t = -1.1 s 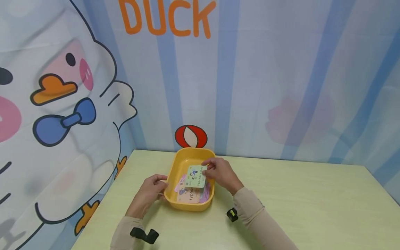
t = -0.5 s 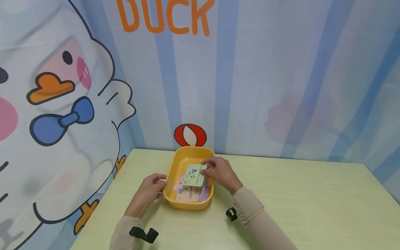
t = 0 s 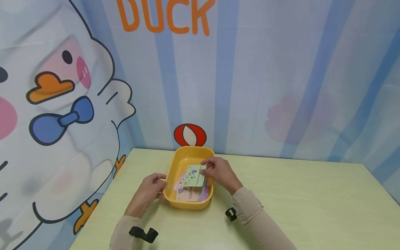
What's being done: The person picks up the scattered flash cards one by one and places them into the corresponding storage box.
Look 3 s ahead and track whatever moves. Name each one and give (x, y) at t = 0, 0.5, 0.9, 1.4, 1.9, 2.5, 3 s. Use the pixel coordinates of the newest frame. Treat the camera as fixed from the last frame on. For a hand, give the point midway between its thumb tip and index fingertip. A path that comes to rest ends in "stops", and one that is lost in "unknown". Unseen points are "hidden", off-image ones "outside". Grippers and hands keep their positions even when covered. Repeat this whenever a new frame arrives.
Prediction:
light green flash card: (195, 176) (195, 175) (190, 180) stops
left hand: (169, 175) (169, 175) (169, 175) (170, 175) (170, 175) (164, 174) (169, 164)
right hand: (200, 166) (200, 165) (200, 166) (200, 166) (201, 165) (204, 165) (222, 156)

